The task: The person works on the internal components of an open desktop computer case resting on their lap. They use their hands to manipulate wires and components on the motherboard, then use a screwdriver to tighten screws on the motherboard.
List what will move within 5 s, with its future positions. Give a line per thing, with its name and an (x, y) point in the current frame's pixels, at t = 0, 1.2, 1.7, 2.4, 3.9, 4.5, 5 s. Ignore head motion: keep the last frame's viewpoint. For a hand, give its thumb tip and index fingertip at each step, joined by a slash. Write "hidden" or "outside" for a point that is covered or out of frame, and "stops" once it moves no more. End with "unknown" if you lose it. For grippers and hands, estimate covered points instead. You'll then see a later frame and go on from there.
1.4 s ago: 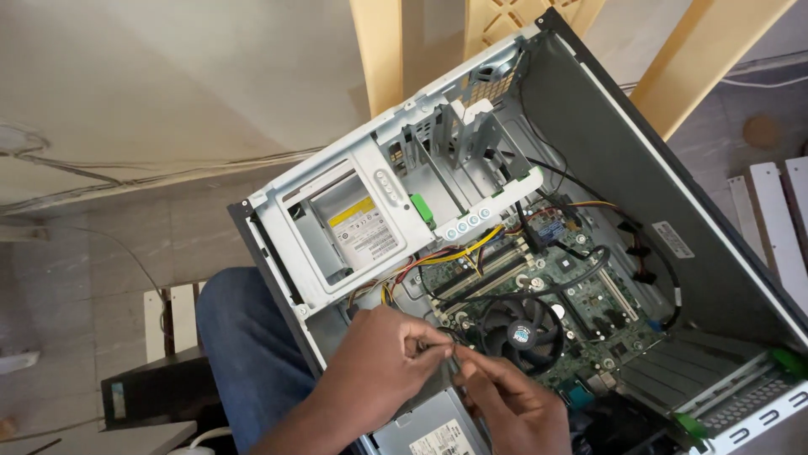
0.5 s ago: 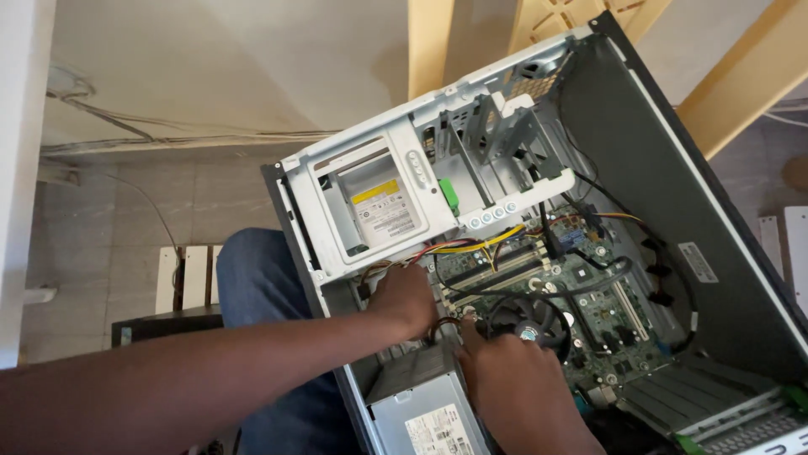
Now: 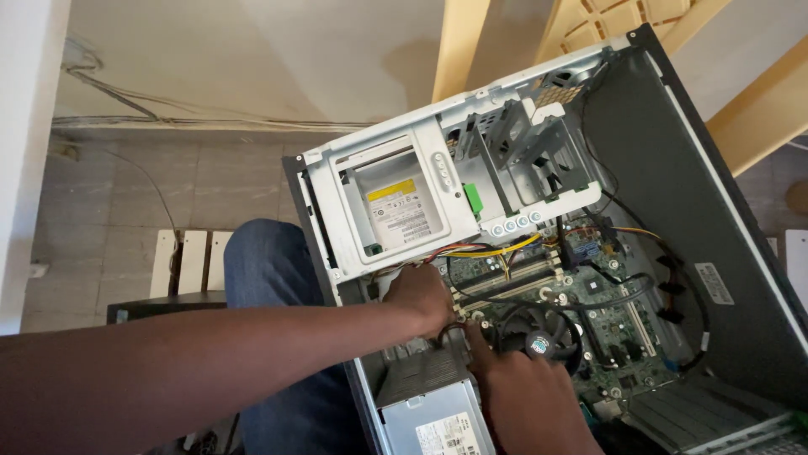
brown and black power cable: (451, 329) (456, 334) (454, 334) hidden hidden (468, 342) (468, 342)
left hand: (445, 327)/(439, 320) (458, 324)/(442, 324) (458, 325)/(436, 317) (427, 328)/(440, 357) outside/(35, 424) outside (591, 451)/(606, 428)
right hand: (488, 383)/(467, 318) (502, 394)/(476, 335) (503, 394)/(475, 334) (479, 376)/(458, 323) outside outside outside

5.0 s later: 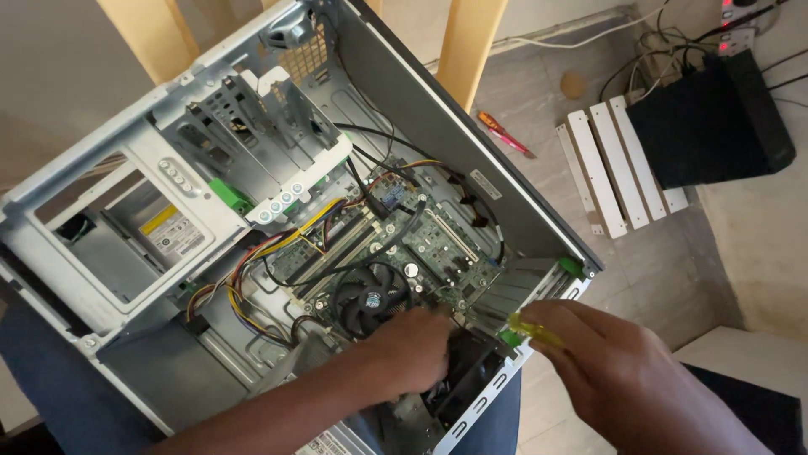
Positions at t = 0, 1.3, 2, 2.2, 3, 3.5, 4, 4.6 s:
yellow-handled screwdriver: (524, 327) (507, 321) (502, 317) (495, 318) (496, 300) (493, 307) (495, 298) (501, 306)
left hand: (433, 357)/(445, 332) (465, 339)/(460, 327) (461, 341)/(463, 319) (460, 343)/(462, 312) (457, 347)/(466, 327) (460, 341)/(464, 319) (461, 342)/(459, 294) (461, 339)/(460, 327)
right hand: (541, 349)/(522, 314) (514, 339)/(506, 314) (508, 339)/(498, 321) (541, 345)/(500, 341) (518, 317)/(502, 305) (538, 338)/(489, 328) (530, 315)/(502, 312) (508, 326)/(496, 322)

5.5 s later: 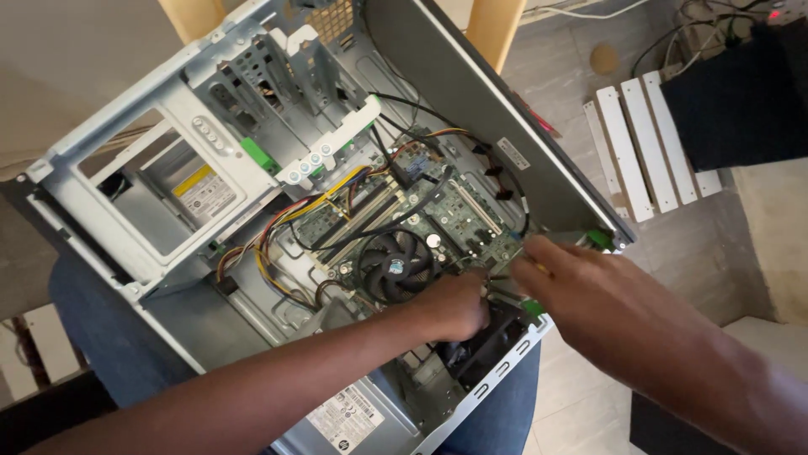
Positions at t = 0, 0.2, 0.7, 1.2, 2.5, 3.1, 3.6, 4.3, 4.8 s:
yellow-handled screwdriver: (530, 269) (510, 276) (511, 277) (515, 279) (537, 273) (530, 278) (524, 282) (511, 286) (533, 279)
left hand: (483, 312)/(489, 290) (485, 314)/(489, 291) (483, 317)/(483, 286) (486, 313)/(481, 285) (484, 316)/(483, 270) (486, 315)/(485, 284) (488, 305)/(483, 296) (480, 310)/(475, 292) (477, 316)/(473, 278)
right hand: (580, 297)/(524, 289) (525, 296)/(529, 288) (519, 299)/(519, 283) (528, 294)/(529, 293) (590, 302)/(517, 283) (587, 307)/(525, 301) (552, 307)/(538, 298) (535, 302)/(523, 298) (533, 258)/(564, 318)

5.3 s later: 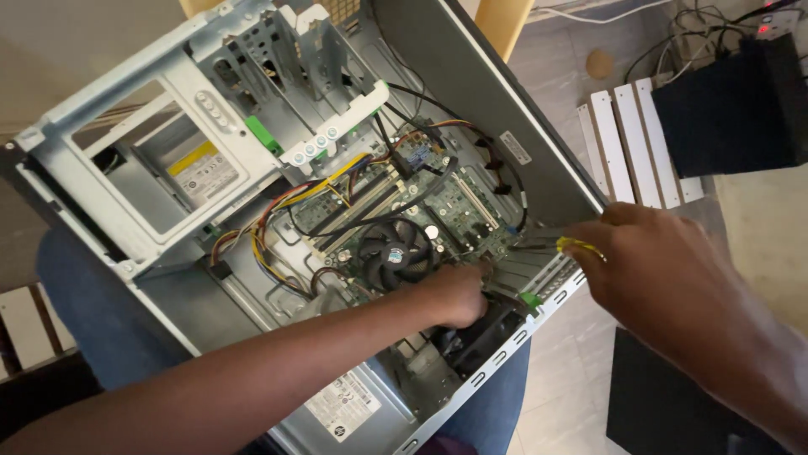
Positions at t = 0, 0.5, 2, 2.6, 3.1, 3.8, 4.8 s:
yellow-handled screwdriver: (564, 245) (573, 265) (559, 260) (562, 262) (564, 262) (560, 263) (546, 262)
left hand: (479, 303)/(492, 272) (490, 239)/(493, 259) (494, 240)/(512, 249) (498, 237)/(508, 251) (492, 244)/(509, 249) (490, 241)/(502, 248) (499, 243)/(508, 250)
right hand: (571, 252)/(565, 241) (566, 269)/(574, 260) (554, 268)/(567, 269) (557, 270)/(566, 265) (561, 273)/(569, 264) (551, 271)/(565, 262) (546, 277)/(559, 267)

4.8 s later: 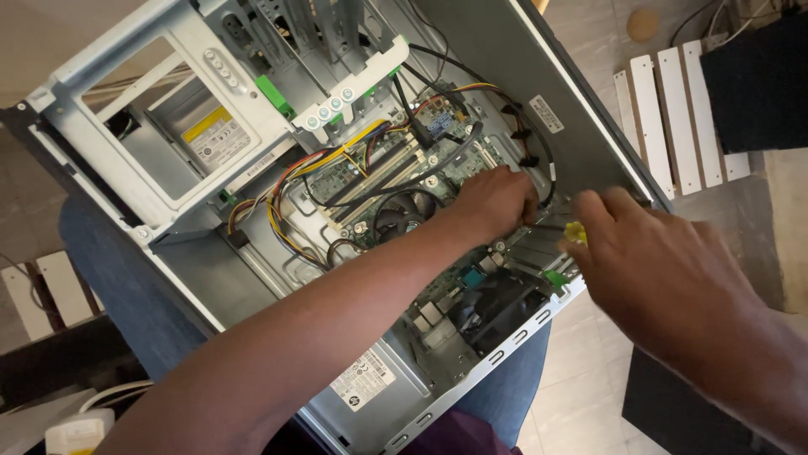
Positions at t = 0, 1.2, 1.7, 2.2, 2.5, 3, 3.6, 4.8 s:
yellow-handled screwdriver: (572, 233) (569, 224) (552, 227) (577, 235) (570, 229) (574, 231) (568, 235) (557, 233)
right hand: (572, 248)/(586, 239) (559, 237)/(600, 251) (577, 258)/(562, 243) (588, 252)/(576, 244) (617, 265)/(568, 245) (583, 248)/(580, 227) (588, 277)/(572, 250) (556, 259)/(570, 253)

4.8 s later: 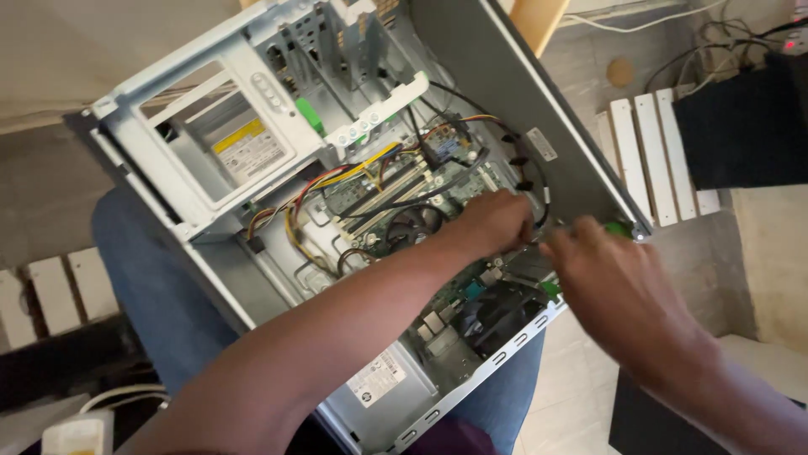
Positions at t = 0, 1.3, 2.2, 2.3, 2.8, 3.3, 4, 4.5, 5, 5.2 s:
yellow-handled screwdriver: (550, 245) (562, 243) (566, 252) (567, 251) (575, 246) (573, 240) (575, 240) (561, 243) (581, 245) (587, 245)
left hand: (518, 240)/(523, 240) (525, 225)/(527, 226) (516, 234)/(523, 234) (514, 235)/(523, 237) (518, 229)/(528, 227) (528, 235)/(534, 236) (508, 240)/(539, 238) (532, 233)/(530, 236) (517, 234)/(530, 239) (511, 231)/(526, 234)
right hand: (549, 268)/(561, 264) (566, 252)/(585, 256) (614, 284)/(569, 259) (614, 282)/(570, 258) (580, 260)/(590, 255) (616, 265)/(568, 227) (633, 270)/(574, 243) (557, 247)/(577, 264) (594, 258)/(580, 233) (589, 258)/(587, 244)

